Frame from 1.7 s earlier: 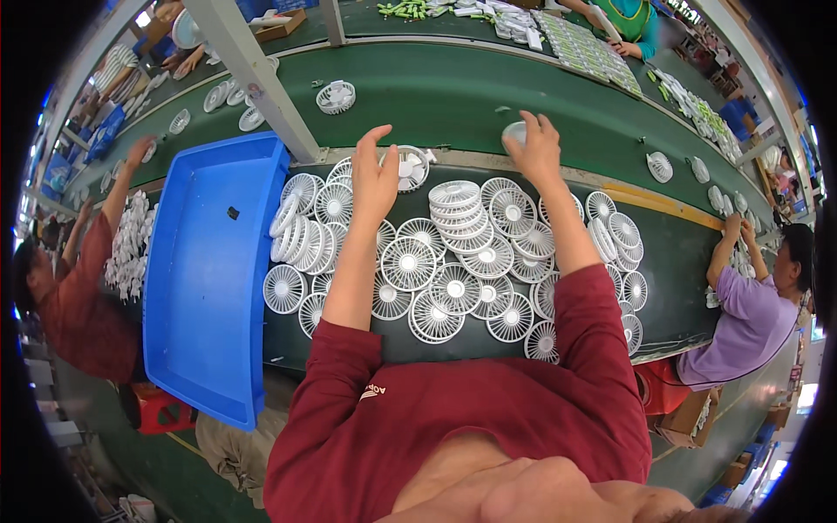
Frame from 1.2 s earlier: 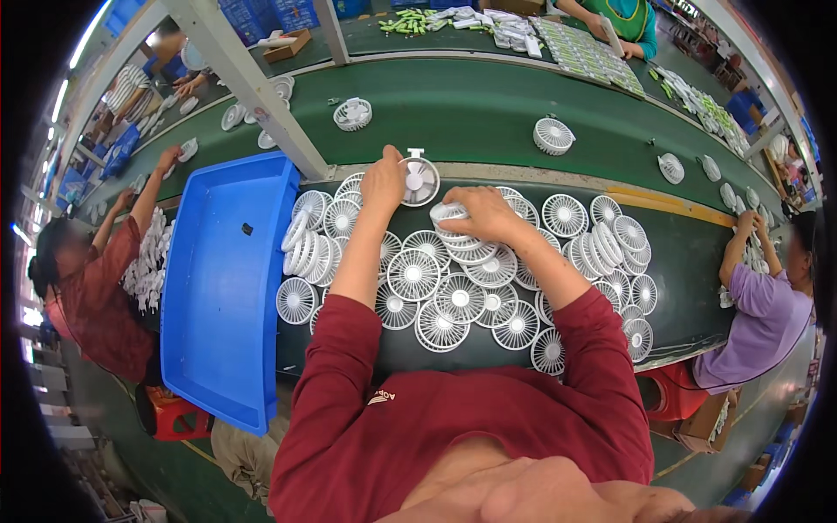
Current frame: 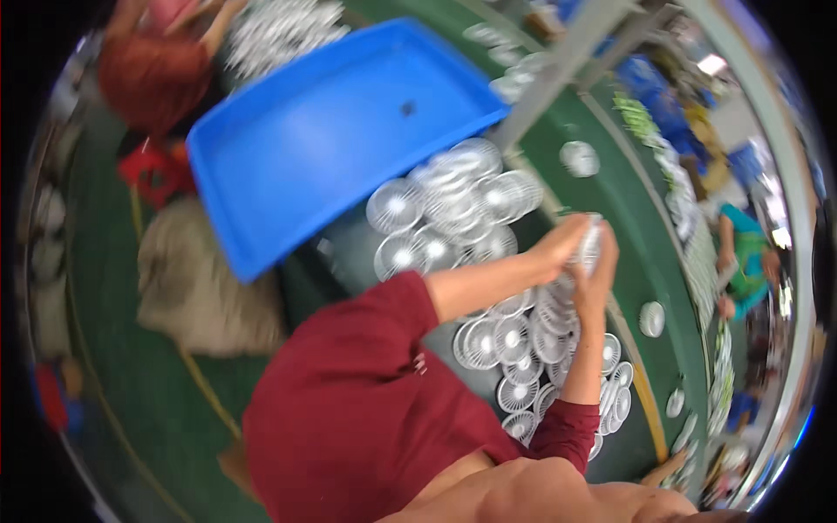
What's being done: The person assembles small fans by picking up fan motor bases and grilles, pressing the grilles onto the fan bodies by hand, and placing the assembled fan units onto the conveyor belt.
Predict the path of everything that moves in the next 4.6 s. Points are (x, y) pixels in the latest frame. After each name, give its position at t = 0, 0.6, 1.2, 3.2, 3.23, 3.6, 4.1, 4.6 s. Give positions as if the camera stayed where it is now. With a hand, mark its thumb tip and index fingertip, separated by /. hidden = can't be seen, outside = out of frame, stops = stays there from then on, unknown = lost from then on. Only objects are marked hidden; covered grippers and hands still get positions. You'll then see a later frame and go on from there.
white fan body: (585, 245) (589, 229) (664, 324) stops
round white fan grille: (594, 246) (591, 233) (666, 320) stops
white fan body: (579, 160) (579, 160) (579, 160) (583, 275) (583, 273) (587, 260) (584, 245) (665, 333)
round white fan grille: (558, 288) (558, 288) (558, 288) (587, 273) (585, 271) (589, 264) (585, 250) (669, 332)
left hand: (583, 221)/(592, 223) (594, 238)/(592, 219) (583, 256)/(586, 241) (583, 236)/(596, 252) (582, 233)/(595, 249) (573, 227)/(583, 232) (581, 244)/(583, 232) (493, 366)/(537, 314)
right hand: (570, 260)/(599, 227) (609, 241)/(586, 227) (584, 293)/(598, 274) (595, 282)/(611, 261) (589, 281)/(609, 259) (575, 281)/(604, 251) (585, 254)/(595, 233) (582, 290)/(607, 277)

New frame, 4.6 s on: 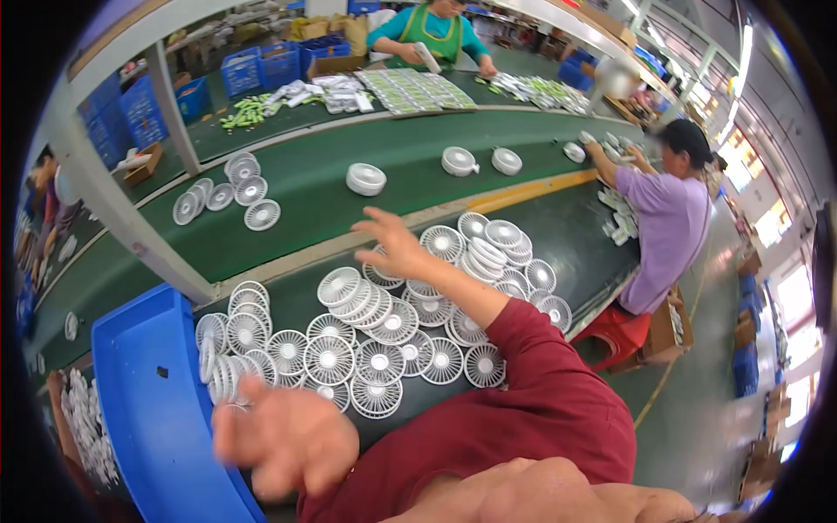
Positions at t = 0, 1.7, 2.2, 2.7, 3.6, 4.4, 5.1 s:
round white fan grille: (339, 285) (329, 269) (334, 273) (337, 266) (289, 314) (289, 314) hidden
round white fan grille: (262, 214) (262, 214) (262, 214) (262, 214) (328, 192) (299, 175) (299, 175)
small stack of white grilles: (242, 167) (242, 167) (242, 167) (242, 167) (242, 167) (307, 148) (272, 288)
left hand: (311, 489)/(254, 465) outside/(165, 516) (289, 400)/(301, 354) unknown
right hand: (359, 259)/(355, 226) (350, 286)/(352, 268) (351, 287)/(356, 272) (348, 273)/(350, 258) (334, 205)/(335, 187) (314, 154)/(322, 133) (286, 220)/(271, 201)

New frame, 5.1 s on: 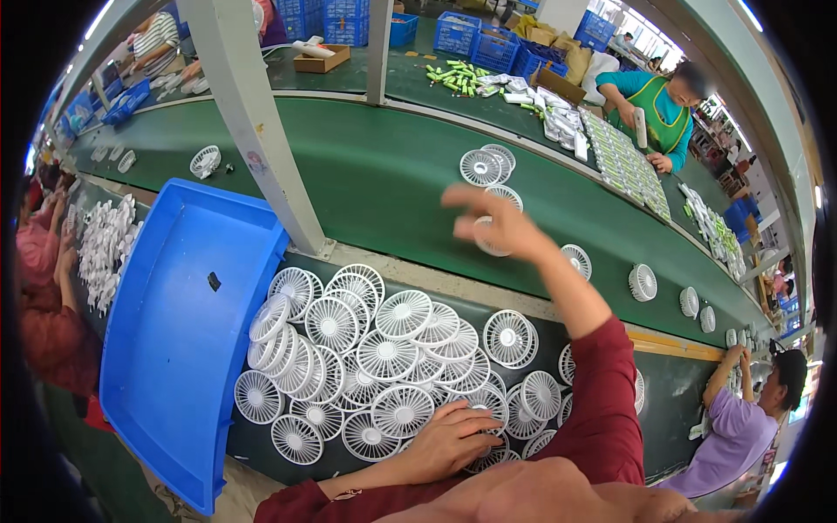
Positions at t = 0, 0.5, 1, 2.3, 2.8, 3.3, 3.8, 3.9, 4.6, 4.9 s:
round white fan grille: (573, 263) (573, 263) (573, 263) (573, 263) (642, 284) (657, 408) outside outside (640, 484) (621, 476)
round white fan grille: (493, 237) (493, 237) (493, 237) (560, 285) (561, 428) (561, 428) (561, 428) (561, 428) hidden hidden
round white fan grille: (504, 200) (504, 200) (504, 200) (564, 278) (563, 424) (563, 424) (563, 424) (563, 424) hidden hidden
small stack of white grilles: (485, 166) (504, 178) (332, 336) (336, 328) (336, 328) (336, 328) (336, 328) (336, 328) hidden hidden
left hand: (480, 450)/(495, 441) (488, 451)/(502, 442) (489, 447)/(503, 440) (480, 442)/(494, 438) (480, 442)/(494, 438) (479, 437)/(491, 434) (485, 435)/(500, 429) (490, 444)/(507, 438) (318, 486)/(330, 484) (309, 449)/(307, 448)
right hand: (460, 234)/(455, 200) (495, 173)/(513, 149) (385, 350)/(350, 307) (539, 281)/(552, 246) (603, 271)/(625, 254) (551, 323)/(563, 283) (528, 369)/(543, 338) (529, 366)/(544, 339) (523, 356)/(540, 331) (521, 354)/(537, 329)

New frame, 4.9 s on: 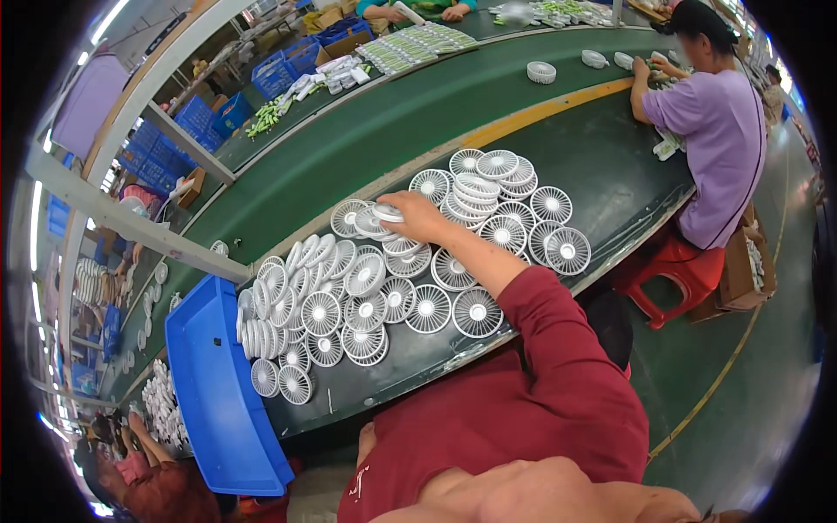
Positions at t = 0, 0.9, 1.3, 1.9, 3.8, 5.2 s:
round white fan grille: (387, 212) (404, 204) (405, 197) (405, 197) (395, 212) (400, 205)
left hand: (374, 424)/(374, 425) (338, 465)/(343, 461) (397, 385)/(393, 382) (391, 387)/(390, 381) (409, 412)/(408, 408) (359, 432)/(369, 418)
right hand: (384, 223)/(381, 200) (390, 220)/(383, 199) (404, 206)/(394, 188) (402, 206)/(394, 188) (392, 223)/(386, 201) (397, 216)/(390, 196)

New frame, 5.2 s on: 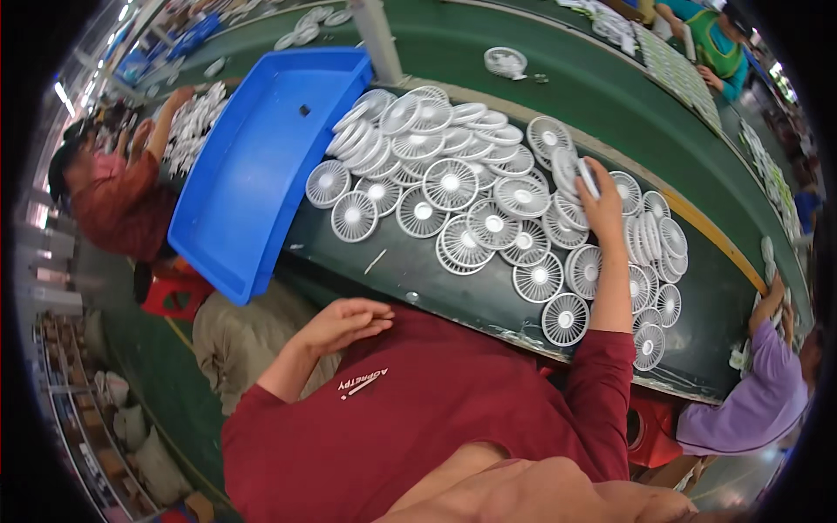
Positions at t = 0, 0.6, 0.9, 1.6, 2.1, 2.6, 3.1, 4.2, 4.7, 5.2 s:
round white fan grille: (588, 178) (589, 180) (589, 180) (591, 180) (587, 183) (600, 183) (604, 186) (627, 174) (564, 141) (561, 131)
white fan body: (505, 61) (505, 61) (505, 61) (505, 61) (505, 61) (575, 95) (563, 109) (536, 126) (554, 138) (554, 122)
left hand: (368, 314)/(384, 307) (475, 242)/(483, 235) (533, 430)/(564, 421) (584, 426)/(608, 437) (613, 138)/(624, 137) (566, 90)/(573, 79) (560, 89)/(559, 84) (500, 96)/(523, 100) (522, 114)/(549, 121) (554, 145)/(553, 122)
right hand: (575, 181)/(586, 161) (577, 182)/(587, 162) (576, 185)/(587, 163) (575, 185)/(586, 163) (565, 189)/(579, 166) (550, 185)/(568, 161) (554, 183)/(571, 161) (589, 168)/(600, 146) (543, 151)/(561, 118) (565, 150)/(554, 118)

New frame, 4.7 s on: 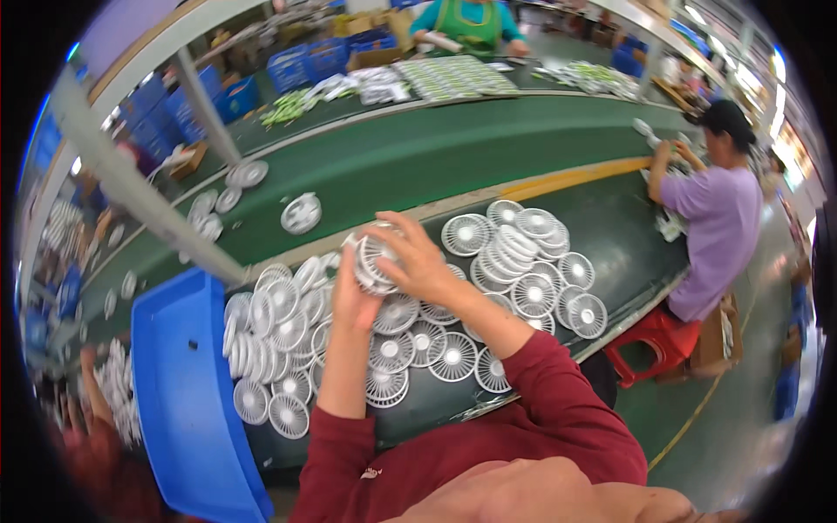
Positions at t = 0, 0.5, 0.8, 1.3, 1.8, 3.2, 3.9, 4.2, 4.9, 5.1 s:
round white fan grille: (378, 259) (363, 260) (374, 258) (371, 253) (426, 178) (462, 167) stops
white fan body: (369, 264) (363, 262) (371, 261) (366, 254) (426, 182) (462, 172) stops
white fan body: (301, 213) (301, 213) (301, 213) (301, 213) (344, 198) (359, 261) (344, 258) (324, 257) (327, 242) (403, 175)
round white fan grille: hidden hidden hidden hidden (409, 263) (369, 258) (367, 248) (360, 241) (354, 237) (414, 170)
left hand: (343, 246)/(367, 233) (377, 262)/(365, 241) (382, 260)/(369, 238) (361, 259)/(358, 239) (335, 212)/(320, 197) (332, 242)/(358, 227) (371, 261)/(353, 245) (336, 255)/(329, 234) (345, 245)/(315, 229) (365, 254)/(346, 232)
right hand: (377, 266)/(370, 230) (389, 257)/(367, 230) (388, 250)/(371, 242) (374, 260)/(366, 236) (419, 216)/(429, 182) (365, 268)/(350, 233) (365, 222)/(335, 237) (355, 270)/(349, 212) (341, 228)/(341, 216) (395, 180)/(412, 153)

